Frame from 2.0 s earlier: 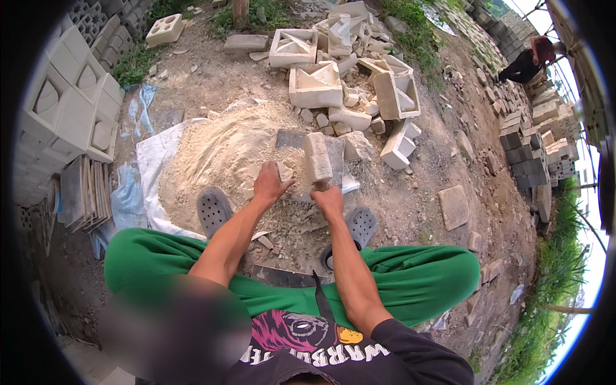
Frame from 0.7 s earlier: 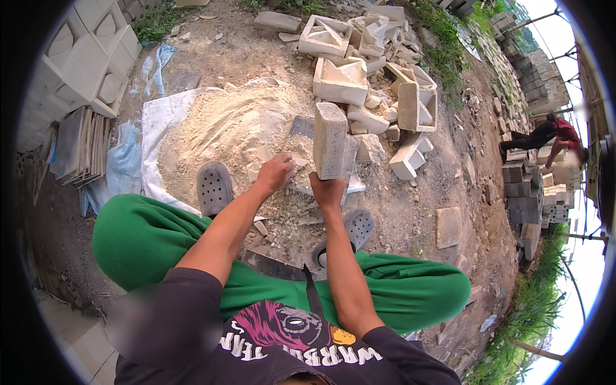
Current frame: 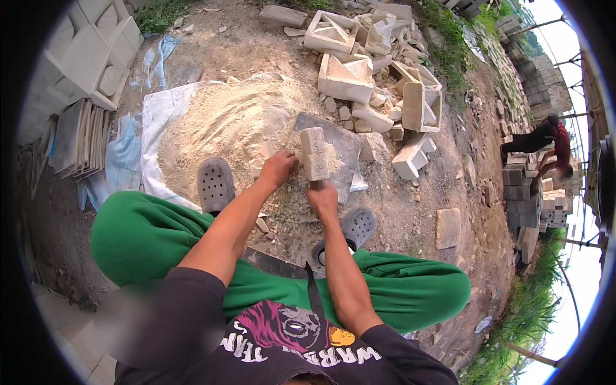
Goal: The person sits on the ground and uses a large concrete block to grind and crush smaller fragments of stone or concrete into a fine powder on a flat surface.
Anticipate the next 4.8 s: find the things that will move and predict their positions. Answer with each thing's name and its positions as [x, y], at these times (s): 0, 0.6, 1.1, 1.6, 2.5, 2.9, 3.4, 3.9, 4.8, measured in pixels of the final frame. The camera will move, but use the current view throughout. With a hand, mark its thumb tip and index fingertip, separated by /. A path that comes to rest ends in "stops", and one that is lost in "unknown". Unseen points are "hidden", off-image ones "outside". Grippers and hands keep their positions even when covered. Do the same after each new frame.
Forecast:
block-headed wooden mallet: [314, 155] [316, 150] [316, 152] [342, 158] [335, 140] [322, 155] [315, 150] [322, 148] [335, 127]
right hand: [309, 183]/[317, 179] [312, 188]/[319, 186] [317, 189]/[323, 191] [330, 189]/[337, 189] [320, 174]/[327, 172] [312, 186]/[320, 185] [310, 182]/[317, 180] [310, 179]/[319, 175] [319, 162]/[330, 158]

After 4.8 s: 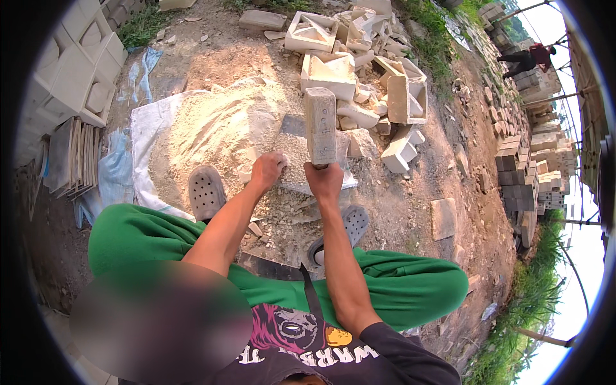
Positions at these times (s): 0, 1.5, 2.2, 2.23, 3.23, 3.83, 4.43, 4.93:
block-headed wooden mallet: [321, 127] [313, 152] [320, 139] [324, 136] [307, 150] [306, 142] [307, 141] [303, 151]
right hand: [307, 163]/[317, 158] [304, 188]/[314, 186] [308, 174]/[317, 173] [309, 172]/[317, 171] [299, 186]/[308, 183] [300, 180]/[308, 177] [300, 179]/[309, 175] [297, 186]/[306, 185]

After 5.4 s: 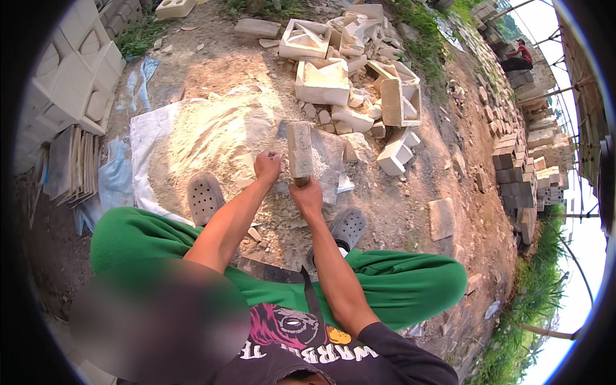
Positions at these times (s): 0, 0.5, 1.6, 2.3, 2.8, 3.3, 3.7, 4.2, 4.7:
block-headed wooden mallet: [300, 151] [298, 149] [328, 161] [327, 161] [327, 161] [325, 161] [327, 154] [327, 151] [333, 142]
left hand: [279, 157]/[278, 155] [268, 165]/[267, 163] [258, 203]/[253, 199] [288, 175]/[289, 165] [287, 164]/[288, 165] [296, 178]/[289, 154] stops
right hand: [293, 184]/[304, 181] [293, 184]/[301, 180] [312, 192]/[320, 196] [310, 192]/[315, 196] [311, 192]/[320, 192] [309, 193]/[318, 194] [309, 188]/[318, 188] [310, 185]/[319, 184] [315, 178]/[323, 180]

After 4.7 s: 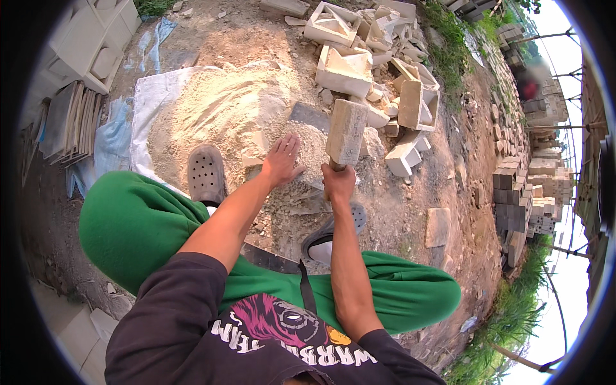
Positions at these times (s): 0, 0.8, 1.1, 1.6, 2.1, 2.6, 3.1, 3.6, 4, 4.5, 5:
block-headed wooden mallet: [346, 133] [332, 142] [314, 155] [313, 152] [314, 145] [319, 142] [318, 147] [317, 150] [312, 153] stops
left hand: [304, 167]/[296, 138] [285, 143]/[281, 127] [275, 137]/[274, 126] [275, 147]/[274, 137] [278, 165]/[273, 174] [276, 163]/[274, 169] [277, 164]/[276, 171] [281, 166]/[281, 173] stops
right hand: [323, 166]/[330, 169] [305, 175]/[326, 169] [298, 186]/[317, 181] [298, 186]/[308, 190] [300, 181]/[308, 184] [300, 178]/[310, 183] [302, 183]/[312, 187] [305, 185]/[315, 189] stops

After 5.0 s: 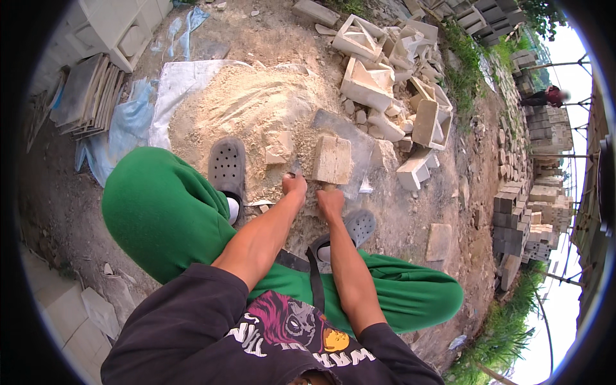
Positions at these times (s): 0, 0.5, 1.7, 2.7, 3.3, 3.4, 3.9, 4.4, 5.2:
block-headed wooden mallet: [332, 160] [322, 155] [348, 162] [380, 142] [377, 135] [381, 133] [395, 133] [392, 134] [373, 162]
dark gray square slab: [333, 156] [331, 154] [333, 151] [325, 146] [327, 134] [324, 133] [303, 125] [295, 111] [323, 153]
left hand: [299, 170]/[296, 176] [292, 167]/[295, 174] [313, 179]/[307, 154] [299, 136]/[291, 145] [330, 146]/[310, 141] [327, 144]/[309, 139] [276, 134]/[276, 134] [269, 124]/[270, 124] [313, 173]/[303, 175]
right hand: [319, 190]/[328, 194] [315, 186]/[323, 191] [330, 189]/[339, 194] [354, 171]/[359, 174] [353, 166]/[357, 169] [357, 164]/[359, 166] [368, 158]/[366, 160] [366, 162]/[366, 164] [353, 186]/[354, 190]

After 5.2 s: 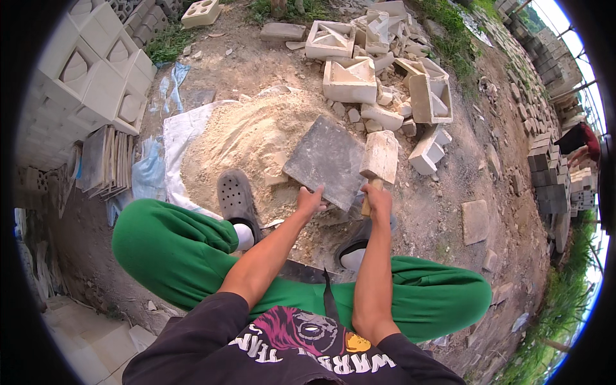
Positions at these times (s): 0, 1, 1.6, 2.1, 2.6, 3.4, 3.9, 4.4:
block-headed wooden mallet: [379, 158] [354, 159] [352, 157] [353, 158] [351, 157] [356, 160] [360, 147] [344, 158]
dark gray square slab: [325, 163] [337, 170] stops
angular cream concrete chunk: [275, 171] [275, 171] [275, 171] [275, 171] [279, 167] [323, 165] [322, 166] [316, 161]
left hand: [322, 184]/[315, 189] [333, 204]/[335, 212] [297, 192]/[290, 195] [283, 182]/[271, 186] [279, 185]/[268, 160] [314, 177]/[320, 153] [317, 172]/[323, 149] [315, 162]/[306, 156]
right hand: [364, 188]/[368, 192] [340, 186]/[352, 191] [337, 186]/[348, 190] [333, 188]/[347, 191] [333, 189]/[346, 191] [342, 182]/[347, 192] [345, 179]/[349, 179] [335, 189]/[343, 188]

